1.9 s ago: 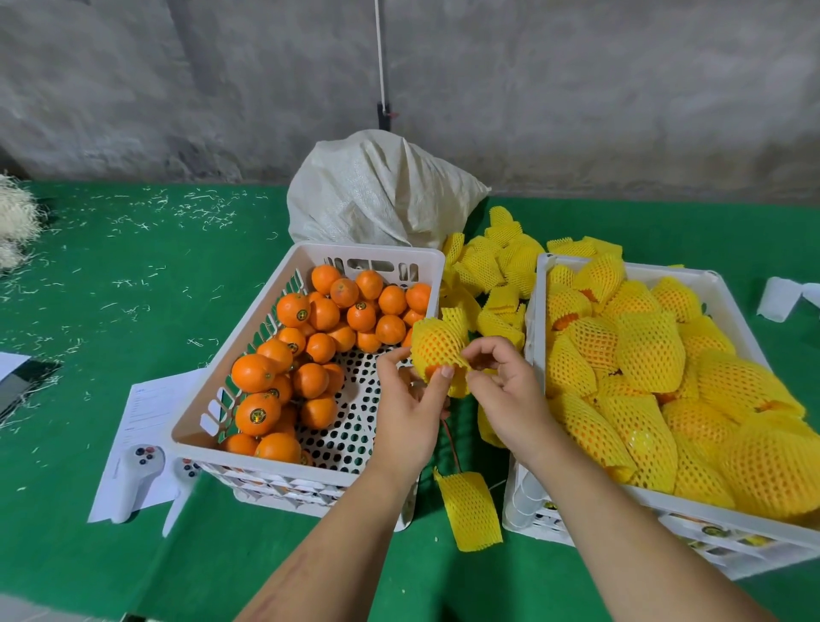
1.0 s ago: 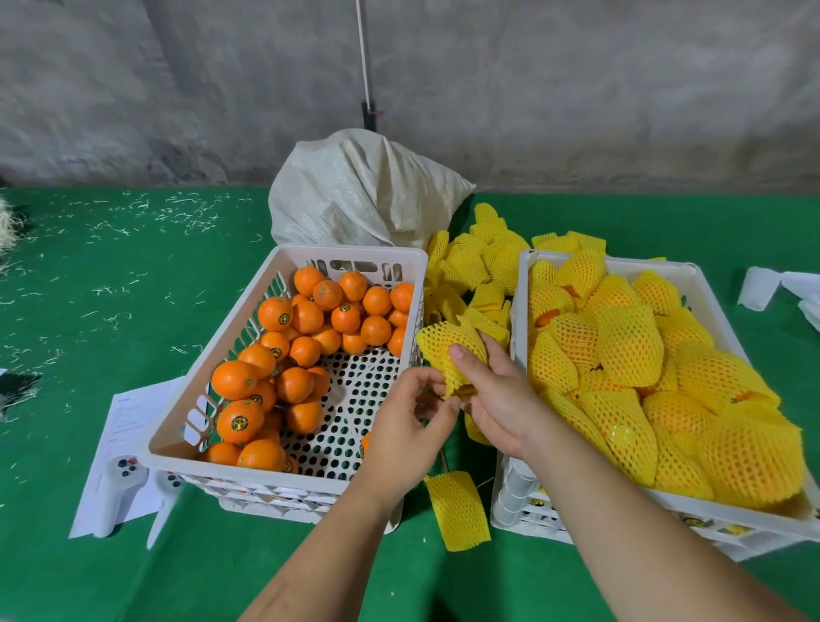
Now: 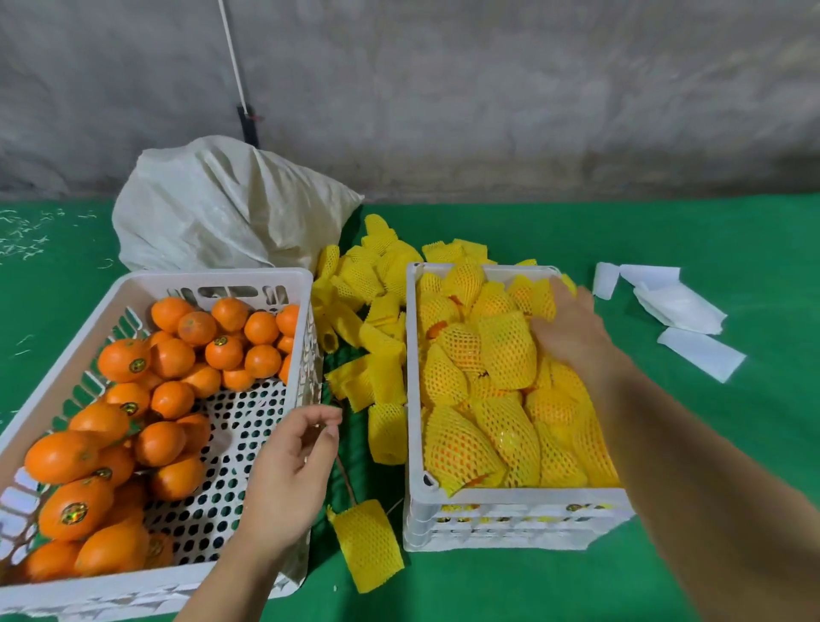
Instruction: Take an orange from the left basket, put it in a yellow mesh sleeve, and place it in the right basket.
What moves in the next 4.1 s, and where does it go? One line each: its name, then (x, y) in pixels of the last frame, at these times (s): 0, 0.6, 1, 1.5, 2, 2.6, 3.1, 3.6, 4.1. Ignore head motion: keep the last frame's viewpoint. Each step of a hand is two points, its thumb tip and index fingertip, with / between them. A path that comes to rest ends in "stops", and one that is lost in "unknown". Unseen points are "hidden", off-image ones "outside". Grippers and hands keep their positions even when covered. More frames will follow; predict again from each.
orange: (545, 299) (527, 297) (538, 301) stops
yellow mesh sleeve: (545, 298) (525, 297) (538, 301) stops
orange: (259, 497) (259, 497) (259, 497) (259, 497) (263, 497) (256, 380) (296, 408) (301, 432) (314, 417)
yellow mesh sleeve: (388, 433) (388, 433) (388, 433) (388, 433) (346, 441) (334, 375) (331, 373) stops
left hand: (331, 425)/(342, 412) (331, 423)/(340, 412) (314, 416)/(325, 407) (228, 489)/(230, 455) (282, 516)/(278, 470) (278, 376)/(283, 366) (330, 406)/(312, 376) (341, 443)/(307, 383) (346, 433)/(304, 371)
right hand: (532, 313)/(552, 274) (521, 320)/(536, 278) (412, 316)/(407, 290) (363, 455)/(369, 436) (352, 447)/(356, 443) (335, 372)/(333, 343) (351, 390)/(341, 385) (359, 392)/(343, 383) (353, 396)/(344, 381)

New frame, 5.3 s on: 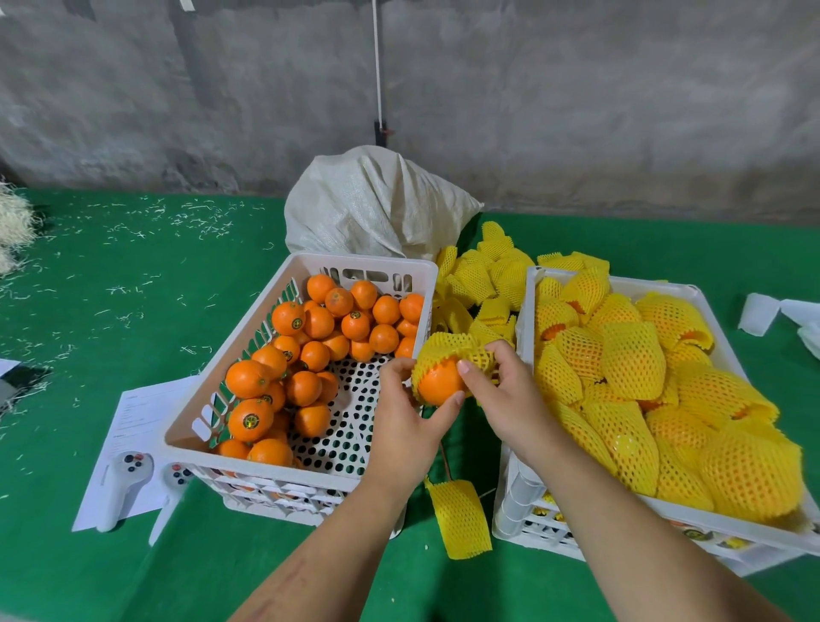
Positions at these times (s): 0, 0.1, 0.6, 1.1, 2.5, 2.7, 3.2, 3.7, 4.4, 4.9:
orange: (445, 378) (441, 374) (442, 371) (452, 366) (576, 360) (577, 378) stops
yellow mesh sleeve: (452, 355) (448, 354) (442, 367) (452, 364) (577, 355) (577, 378) stops
orange: (313, 419) (313, 419) (313, 419) (313, 419) (313, 419) (313, 419) hidden hidden (364, 376) (430, 392)
yellow mesh sleeve: (493, 372) (493, 372) (493, 372) (493, 372) (493, 372) (493, 372) (493, 372) (480, 371) (443, 359) (463, 374)
left hand: (461, 392)/(421, 359) (457, 386)/(419, 346) (456, 388)/(422, 344) (446, 407)/(424, 345) (450, 396)/(458, 386) (449, 395)/(457, 384) (384, 383)/(389, 365) (315, 446)/(335, 412) (382, 380)/(375, 377) (413, 385)/(427, 375)
right hand: (462, 363)/(469, 360) (463, 366)/(473, 362) (472, 385)/(454, 338) (441, 370)/(449, 336) (517, 392)/(559, 342) (495, 379)/(517, 333) (485, 402)/(482, 367) (490, 393)/(485, 378) (453, 351)/(454, 346) (477, 363)/(487, 403)

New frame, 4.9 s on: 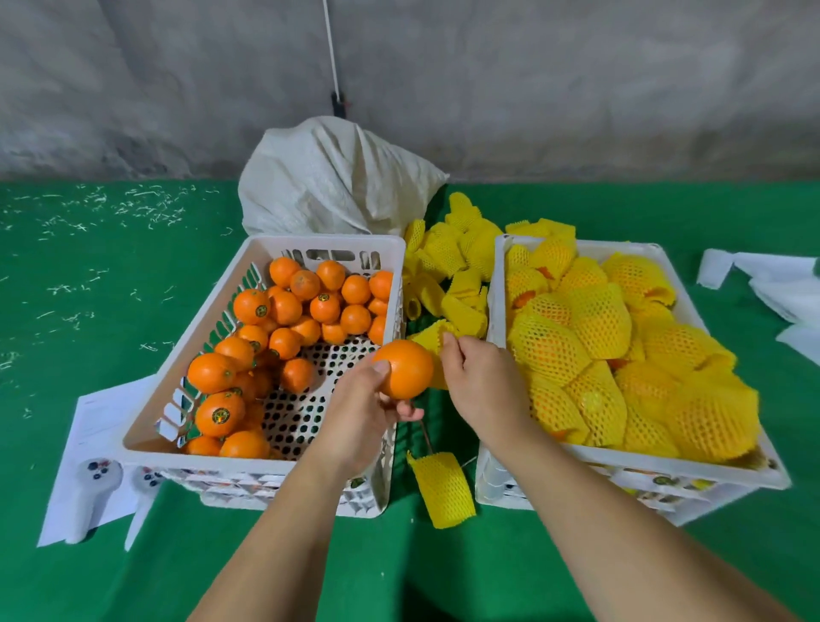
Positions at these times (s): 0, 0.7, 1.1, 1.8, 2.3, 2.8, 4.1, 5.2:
orange: (402, 369) (413, 374) (401, 361) (422, 360) (406, 359) (404, 356) (463, 322) (531, 293)
yellow mesh sleeve: (436, 349) (422, 332) (404, 325) (417, 342) (404, 345) (403, 347) (463, 321) (531, 290)
left hand: (385, 364)/(399, 353) (401, 362)/(407, 355) (413, 375)/(381, 327) (437, 383)/(401, 337) (421, 368)/(381, 341) (422, 370)/(377, 334) (402, 378)/(404, 354) (394, 350)/(404, 350)
right hand: (449, 336)/(461, 376) (437, 344)/(435, 339) (434, 350)/(424, 344) (450, 349)/(431, 330) (419, 366)/(416, 322) (434, 359)/(426, 337) (435, 326)/(460, 285) (440, 319)/(459, 265)

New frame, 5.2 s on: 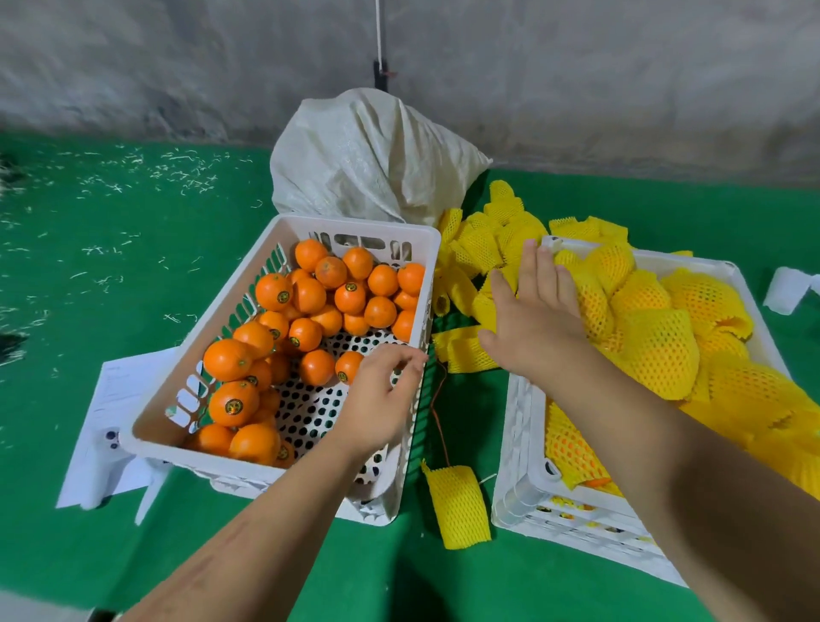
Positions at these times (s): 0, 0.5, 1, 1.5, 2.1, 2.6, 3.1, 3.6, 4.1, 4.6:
orange: (350, 367) (350, 367) (353, 372) (387, 335) (426, 406) (430, 428) (437, 387) (414, 374) (422, 371) (403, 365)
yellow mesh sleeve: (471, 351) (471, 351) (467, 347) (446, 344) (470, 378) (472, 385) (469, 348) (426, 337) (427, 344) (406, 355)
left hand: (419, 360)/(430, 361) (356, 405)/(374, 353) (362, 383)/(349, 351) (380, 326)/(404, 336) (422, 410)/(443, 376) (419, 432)/(448, 411) (464, 400)/(438, 339) (429, 390)/(402, 335) (432, 399)/(412, 338) (414, 390)/(396, 355)
right hand: (473, 329)/(500, 270) (462, 385)/(465, 349) (466, 379)/(462, 347) (452, 338)/(451, 326) (461, 394)/(465, 385) (464, 379)/(469, 373) (472, 375)/(463, 361) (448, 369)/(437, 350) (457, 375)/(439, 334) (419, 399)/(421, 336)

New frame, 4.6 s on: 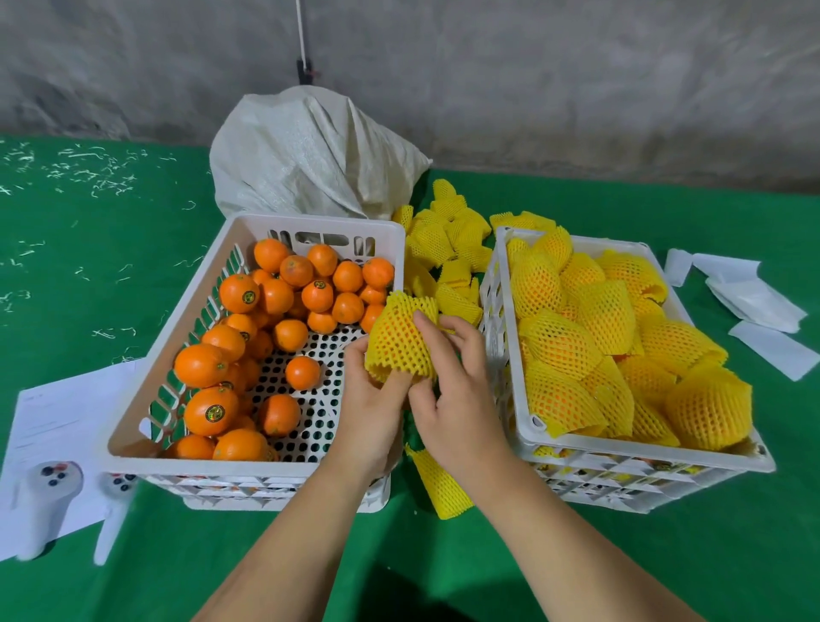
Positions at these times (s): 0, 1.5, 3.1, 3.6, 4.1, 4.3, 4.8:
orange: (401, 346) (458, 339) (644, 346) (646, 370) stops
yellow mesh sleeve: (401, 337) (458, 339) (650, 347) (646, 370) stops
orange: (279, 414) (279, 414) (279, 414) (281, 406) (322, 378) (341, 365) (394, 330)
yellow mesh sleeve: (443, 487) (443, 487) (443, 487) (435, 483) (439, 408) (440, 426) (456, 305)
left hand: (413, 368)/(392, 338) (446, 399)/(426, 324) (431, 377)/(446, 356) (309, 427)/(324, 404) (301, 422)/(294, 405) (298, 407)/(306, 371) (415, 343)/(388, 307)
right hand: (424, 374)/(420, 316) (429, 337)/(461, 302) (544, 311)/(572, 281) (455, 529)/(421, 453) (443, 415)/(437, 413) (441, 436)/(444, 427) (465, 315)/(475, 306)

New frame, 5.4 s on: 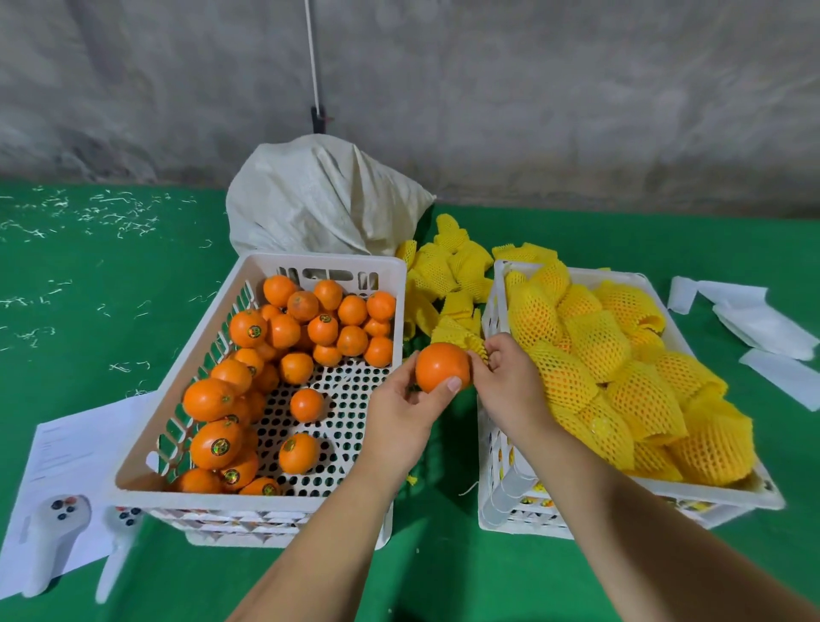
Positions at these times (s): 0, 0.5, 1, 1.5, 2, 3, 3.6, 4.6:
orange: (442, 368) (462, 393) (423, 368) (436, 382) (449, 368) (452, 373) (455, 367) (468, 358)
yellow mesh sleeve: (461, 342) (458, 349) (446, 351) (441, 348) (446, 347) (446, 360) (454, 355) (467, 351)
left hand: (456, 377)/(435, 351) (459, 385)/(461, 381) (434, 365)/(410, 353) (450, 404)/(422, 342) (462, 384)/(427, 343) (455, 392)/(418, 353) (420, 383)/(425, 357) (466, 400)/(458, 352)
right hand: (468, 351)/(478, 352) (462, 363)/(459, 359) (461, 359)/(458, 359) (461, 373)/(456, 364) (469, 372)/(461, 343) (460, 381)/(463, 343) (438, 387)/(473, 340) (478, 334)/(469, 321)

